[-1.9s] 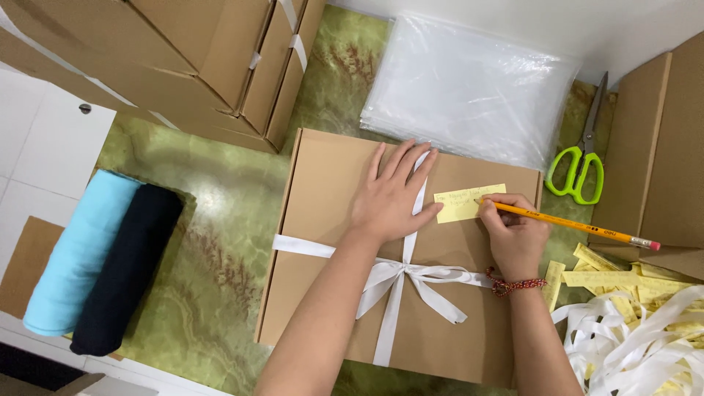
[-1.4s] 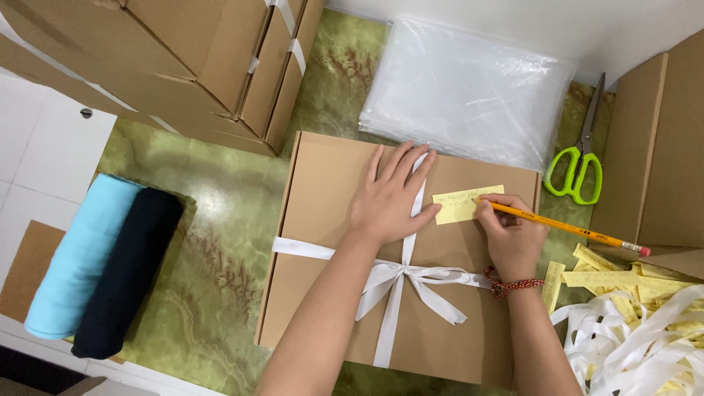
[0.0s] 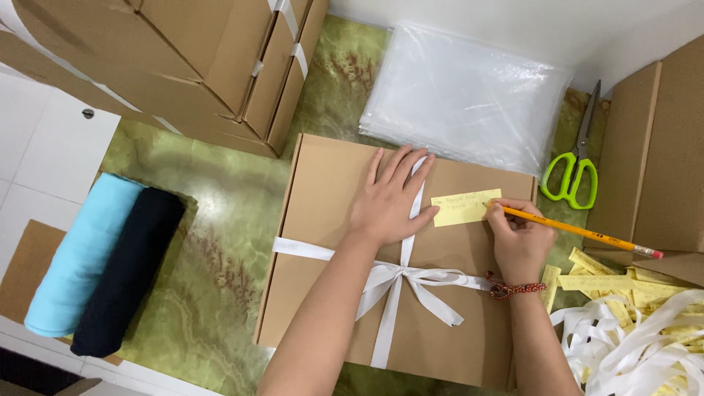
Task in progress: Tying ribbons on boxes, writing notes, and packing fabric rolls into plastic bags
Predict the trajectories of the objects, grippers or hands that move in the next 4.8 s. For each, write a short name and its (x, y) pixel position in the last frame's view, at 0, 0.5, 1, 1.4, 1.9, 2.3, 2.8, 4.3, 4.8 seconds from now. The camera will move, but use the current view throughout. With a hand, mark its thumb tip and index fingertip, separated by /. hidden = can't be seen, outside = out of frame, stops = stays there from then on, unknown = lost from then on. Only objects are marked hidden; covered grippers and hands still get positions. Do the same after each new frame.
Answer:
orange pencil: (572, 229) (567, 231) (570, 231) (574, 234) (574, 234) (595, 244) (552, 297) (527, 279) (527, 279)
yellow paper note: (465, 208) (465, 208) (465, 208) (467, 209) (467, 209) (464, 222) (464, 222) (445, 297) (424, 292)
cardboard box with white ribbon bow: (396, 262) (396, 262) (396, 262) (396, 262) (396, 262) (396, 262) (396, 262) (396, 311) (395, 319)
left hand: (432, 210)/(432, 157) (434, 210)/(432, 157) (434, 210)/(433, 158) (435, 211)/(434, 157) (434, 211)/(434, 158) (435, 214)/(433, 161) (435, 242)/(432, 192) (387, 275)/(377, 223) (370, 329)/(380, 299)
right hand: (495, 205)/(495, 203) (495, 206)/(495, 204) (498, 206)/(498, 203) (501, 206)/(501, 202) (506, 206)/(505, 202) (525, 206)/(523, 204) (560, 344)/(558, 364) (474, 283)/(473, 269) (455, 274)/(455, 261)

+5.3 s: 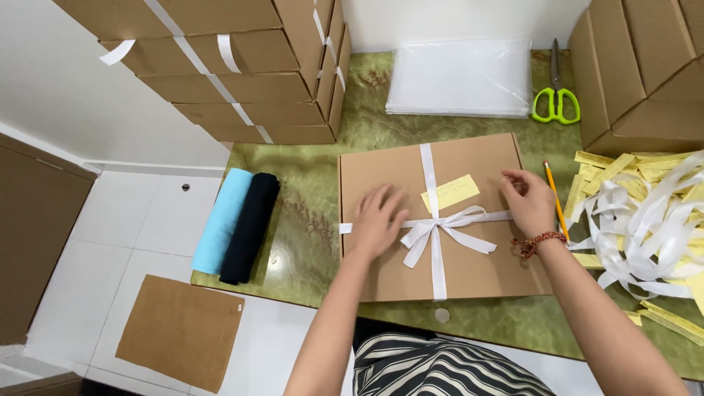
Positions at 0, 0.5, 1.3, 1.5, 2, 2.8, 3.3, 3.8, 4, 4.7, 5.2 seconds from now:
yellow paper note: (450, 192) (450, 192) (501, 46) outside outside outside outside outside outside hidden hidden
cardboard box with white ribbon bow: (437, 221) (435, 220) (477, 103) (507, 11) outside outside outside stops
left hand: (407, 211)/(406, 189) (331, 240)/(334, 240) (330, 134)/(337, 127) (265, 51)/(302, 32) outside outside outside (205, 44)/outside (209, 48)/outside (359, 198)/(350, 176) (393, 173)/(387, 151)
right hand: (502, 182)/(504, 173) (534, 239)/(528, 243) (658, 127)/(644, 129) outside outside outside outside outside outside (441, 192)/(452, 173) (475, 158)/(493, 140)

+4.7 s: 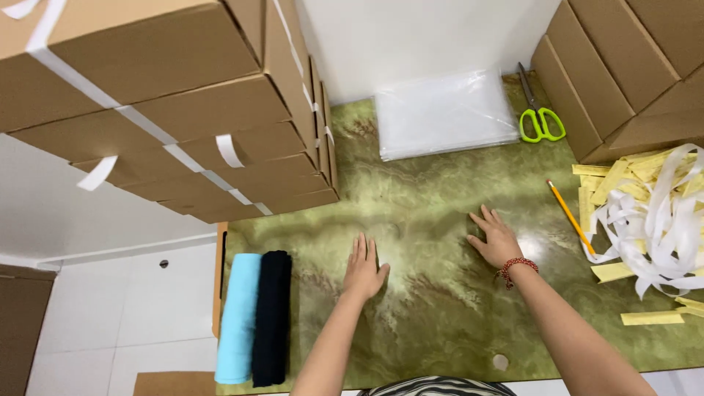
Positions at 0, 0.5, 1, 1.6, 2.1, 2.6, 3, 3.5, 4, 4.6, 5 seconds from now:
clear plastic zip bag: (445, 114) (445, 114) (445, 114) (448, 123) (459, 162) (453, 118) (444, 119) (444, 119) (445, 120) (442, 136) (445, 205)
left hand: (389, 265)/(371, 241) (415, 230)/(401, 207) (388, 163)/(387, 163) (409, 163)/(404, 166) (409, 197)/(406, 200) (387, 72)/(394, 72) (407, 117)/(408, 120) (399, 148)/(397, 150) (398, 144)/(395, 144) (397, 161)/(397, 165) (403, 252)/(401, 252)
right hand: (466, 237)/(469, 215) (490, 197)/(500, 175) (491, 171)/(508, 155) (506, 173)/(512, 158) (513, 172)/(519, 167) (501, 137)/(506, 139) (499, 134)/(513, 125) (500, 135)/(512, 127) (501, 135)/(513, 125) (469, 170)/(475, 154) (492, 228)/(489, 225)

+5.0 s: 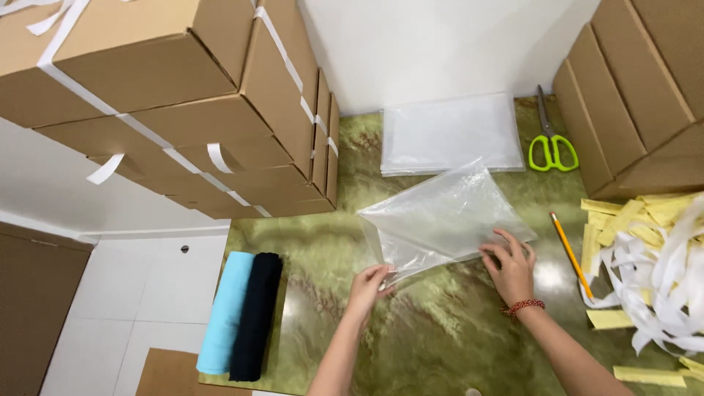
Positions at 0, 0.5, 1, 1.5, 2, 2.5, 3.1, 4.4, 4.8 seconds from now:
clear plastic zip bag: (442, 223) (461, 276) (453, 247) (439, 225) (431, 230) (431, 230) (428, 236) (422, 239) (423, 239)
left hand: (389, 265)/(388, 265) (426, 280)/(429, 275) (400, 183)/(399, 172) (379, 158)/(369, 145) (420, 255)/(416, 225) (406, 293)/(403, 265) (461, 332)/(468, 315) (510, 298)/(508, 297) (501, 297)/(498, 304)
right hand: (485, 253)/(481, 250) (500, 320)/(532, 285) (513, 306)/(529, 284) (514, 288)/(514, 278) (508, 284)/(511, 273) (547, 298)/(553, 286) (538, 302)/(538, 301) (517, 294)/(515, 309) (517, 296)/(515, 309)

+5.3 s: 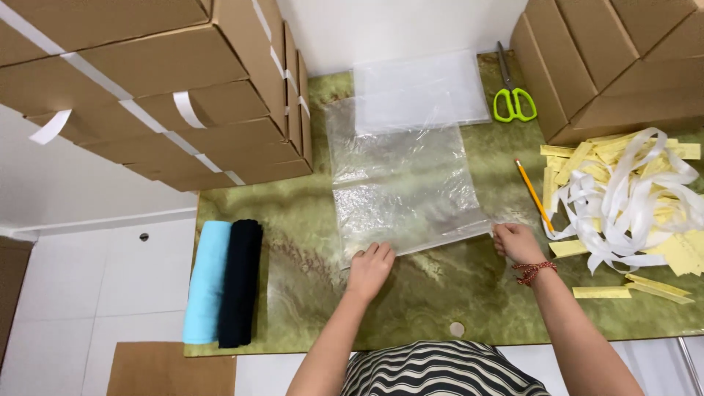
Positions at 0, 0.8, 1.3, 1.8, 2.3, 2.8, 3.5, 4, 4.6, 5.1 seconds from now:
clear plastic zip bag: (404, 181) (411, 182) (416, 180) (413, 183) (418, 163) (409, 185) (409, 170) (420, 167) (411, 187) (411, 187)
black fabric roll: (240, 283) (240, 283) (240, 283) (240, 283) (240, 283) (240, 283) (240, 283) (240, 283) (240, 283) (261, 268)
left hand: (389, 254)/(388, 260) (376, 269)/(367, 256) (386, 255)/(388, 253) (383, 251)/(394, 234) (374, 255)/(382, 238) (375, 265)/(390, 242) (378, 265)/(392, 251) (386, 265)/(402, 246) (313, 274)/(309, 257) (255, 281)/(233, 283)
right hand: (493, 228)/(494, 237) (503, 230)/(504, 239) (487, 235)/(484, 244) (390, 211)/(396, 189) (379, 174)/(390, 128) (373, 200)/(371, 161) (388, 182)/(386, 136) (403, 203)/(400, 153) (430, 272)/(427, 257) (425, 274)/(422, 256)

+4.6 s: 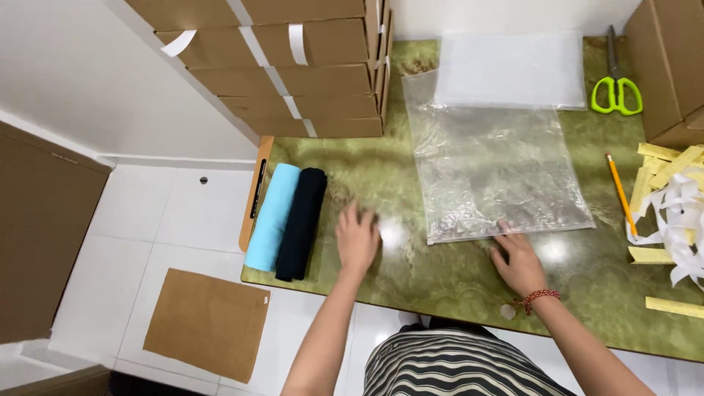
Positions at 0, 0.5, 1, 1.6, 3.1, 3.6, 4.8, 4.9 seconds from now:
clear plastic zip bag: (493, 160) (493, 160) (493, 160) (493, 160) (488, 158) (497, 174) (495, 189) (507, 197)
black fabric roll: (300, 223) (310, 223) (347, 236) (492, 218) (525, 245) (508, 197) (515, 206) (515, 206)
left hand: (375, 228)/(373, 212) (316, 227)/(295, 225) (362, 238)/(336, 229) (506, 241)/(478, 200) (446, 233)/(470, 206) (466, 246)/(493, 227) (446, 255)/(441, 256) (449, 261)/(443, 262)
right hand: (492, 251)/(491, 236) (485, 252)/(484, 235) (447, 248)/(446, 240) (479, 194)/(482, 197) (508, 212)/(514, 230) (516, 184)/(526, 207) (553, 217)/(586, 226) (562, 233)/(597, 239)

